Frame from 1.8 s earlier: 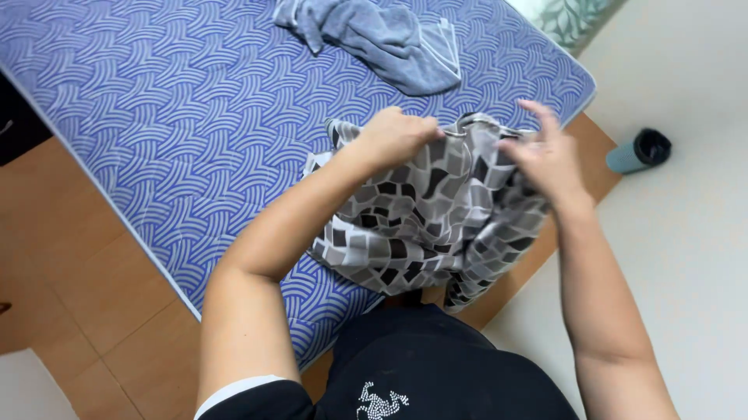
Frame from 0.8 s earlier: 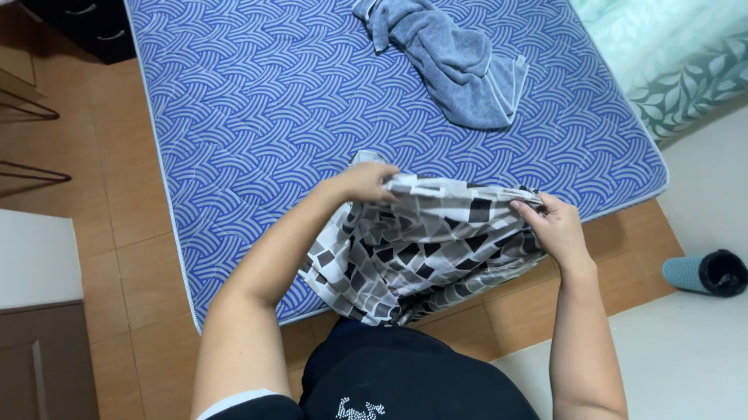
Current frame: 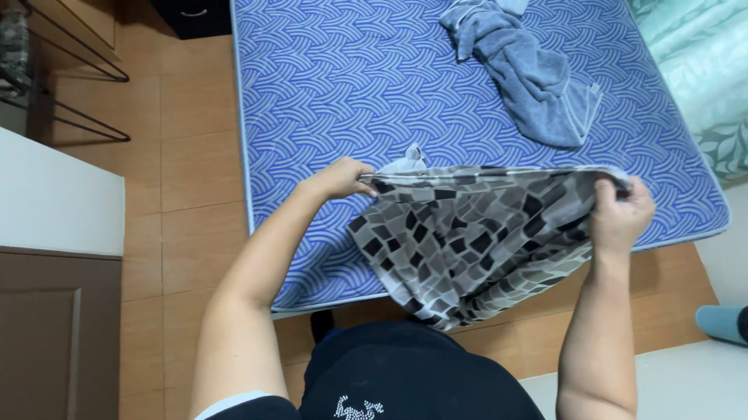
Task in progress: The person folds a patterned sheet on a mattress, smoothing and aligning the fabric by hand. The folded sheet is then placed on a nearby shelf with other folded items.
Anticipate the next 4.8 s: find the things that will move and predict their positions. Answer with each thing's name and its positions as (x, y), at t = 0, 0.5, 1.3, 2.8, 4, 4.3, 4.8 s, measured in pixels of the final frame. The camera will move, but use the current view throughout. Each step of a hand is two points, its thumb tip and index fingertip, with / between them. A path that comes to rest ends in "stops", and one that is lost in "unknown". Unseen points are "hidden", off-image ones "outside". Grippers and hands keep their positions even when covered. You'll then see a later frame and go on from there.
white sheet with gray and black squares: (467, 233) (413, 192) (331, 147) (241, 20) outside outside outside
left hand: (374, 196)/(375, 183) (261, 121)/(263, 117) (198, 80)/(199, 81) outside outside outside outside
right hand: (604, 179)/(603, 181) (558, 102)/(558, 120) (422, 79)/(432, 86) outside outside outside outside

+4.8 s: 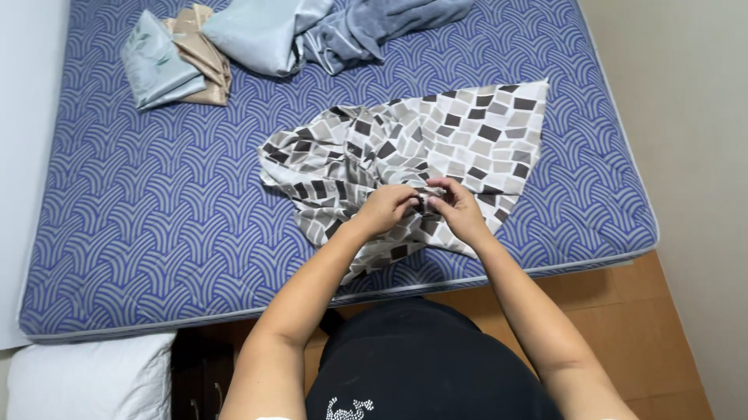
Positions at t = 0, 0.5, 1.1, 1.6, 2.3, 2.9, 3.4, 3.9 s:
white sheet with gray and black squares: (403, 163) (426, 172) (414, 162) (399, 166) (399, 163) (445, 165) (491, 164) (508, 178)
left hand: (416, 203)/(416, 199) (443, 216)/(445, 213) (432, 207)/(438, 198) (443, 222)/(452, 215) (439, 229)/(438, 217) (450, 219)/(460, 204) (482, 215)/(484, 200) (486, 198)/(485, 188)
right hand: (432, 200)/(429, 183) (470, 210)/(473, 203) (454, 203)/(453, 196) (460, 216)/(459, 210) (481, 232)/(485, 218) (636, 237)/(652, 228) outside outside

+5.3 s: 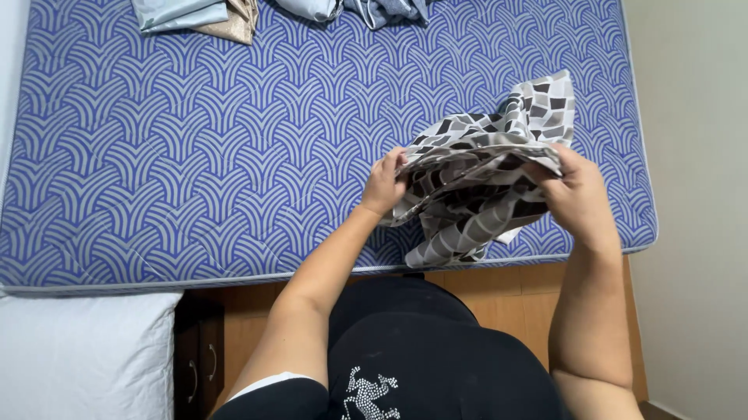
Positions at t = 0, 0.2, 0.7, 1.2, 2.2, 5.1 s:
white sheet with gray and black squares: (479, 175) (480, 181) (497, 182) (520, 186) (519, 194) (600, 122)
left hand: (399, 178)/(403, 151) (373, 176)/(375, 160) (357, 182)/(356, 159) (371, 187)/(395, 172) (428, 252)/(422, 254) unknown
right hand: (526, 169)/(522, 152) (558, 173)/(558, 166) (606, 174)/(605, 166) (641, 205)/(640, 200) (624, 188)/(623, 182) (676, 141)/(667, 138)

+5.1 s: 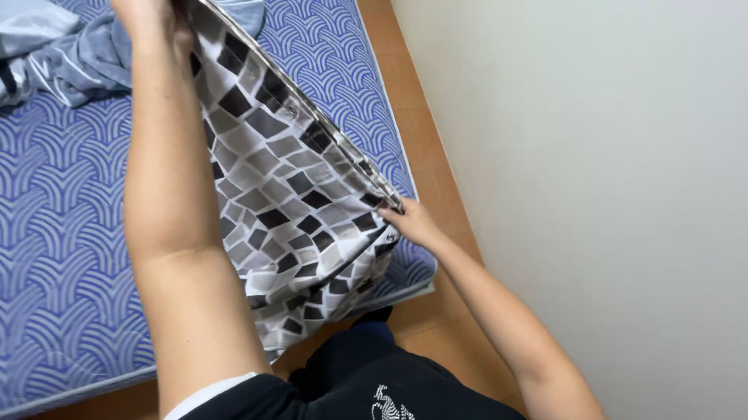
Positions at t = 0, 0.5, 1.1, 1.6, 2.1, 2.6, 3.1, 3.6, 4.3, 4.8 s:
white sheet with gray and black squares: (292, 210) (307, 226) (265, 229) (261, 238) (245, 240) (278, 220) (290, 202) (282, 154) (279, 161) (263, 185)
right hand: (382, 209)/(383, 206) (401, 216)/(404, 220) (392, 206)/(399, 212) (367, 178)/(371, 181) (314, 80)/(297, 62) (276, 53)/(277, 65) (297, 65)/(294, 75) (292, 45)/(258, 63) (218, 57)/(223, 69) (265, 100)/(271, 109)

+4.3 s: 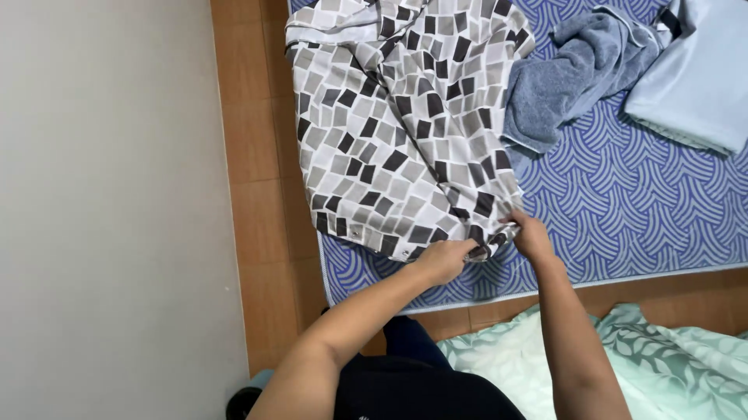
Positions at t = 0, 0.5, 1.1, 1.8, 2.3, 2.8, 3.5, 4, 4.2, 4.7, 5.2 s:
white sheet with gray and black squares: (403, 128) (421, 122) (409, 102) (489, 144) (492, 150) (548, 178) (542, 222) (541, 178) (548, 174) (522, 171) (504, 216)
left hand: (462, 254)/(475, 248) (500, 235)/(513, 227) (350, 156)/(354, 142) (421, 245)/(429, 246) (408, 203)/(414, 204) (385, 181)/(389, 178) (446, 145)/(451, 142) (485, 141)/(489, 130) (457, 159)/(458, 164) (359, 178)/(360, 178) (420, 177)/(421, 180)
right hand: (515, 229)/(504, 218) (460, 225)/(453, 221) (543, 185)/(535, 174) (521, 219)/(536, 216) (477, 222)/(476, 219) (476, 165)/(486, 166) (504, 210)/(510, 203) (562, 335)/(582, 315) (537, 320)/(571, 312) (409, 173)/(427, 165) (371, 203)/(380, 201)

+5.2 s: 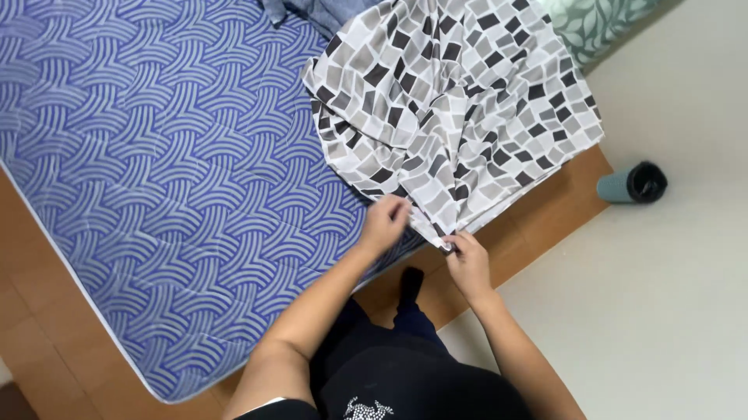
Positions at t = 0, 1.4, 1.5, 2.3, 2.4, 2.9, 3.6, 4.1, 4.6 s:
white sheet with gray and black squares: (450, 111) (457, 153) (448, 162) (381, 183) (381, 179) (338, 170) (277, 146) (254, 150) (205, 80)
left hand: (406, 207)/(406, 206) (369, 168)/(369, 168) (340, 157)/(344, 152) (209, 177)/(211, 175) (220, 178)/(217, 179) (177, 153)/(175, 156) (169, 132)/(159, 109) (195, 117)/(196, 118) outside
right hand: (449, 251)/(444, 242) (489, 331)/(498, 335) (480, 338)/(486, 338) (379, 302)/(387, 296) (370, 304)/(379, 300) (305, 324)/(307, 309) (261, 289)/(276, 281) (213, 346)/(241, 316) (179, 303)/(191, 304)

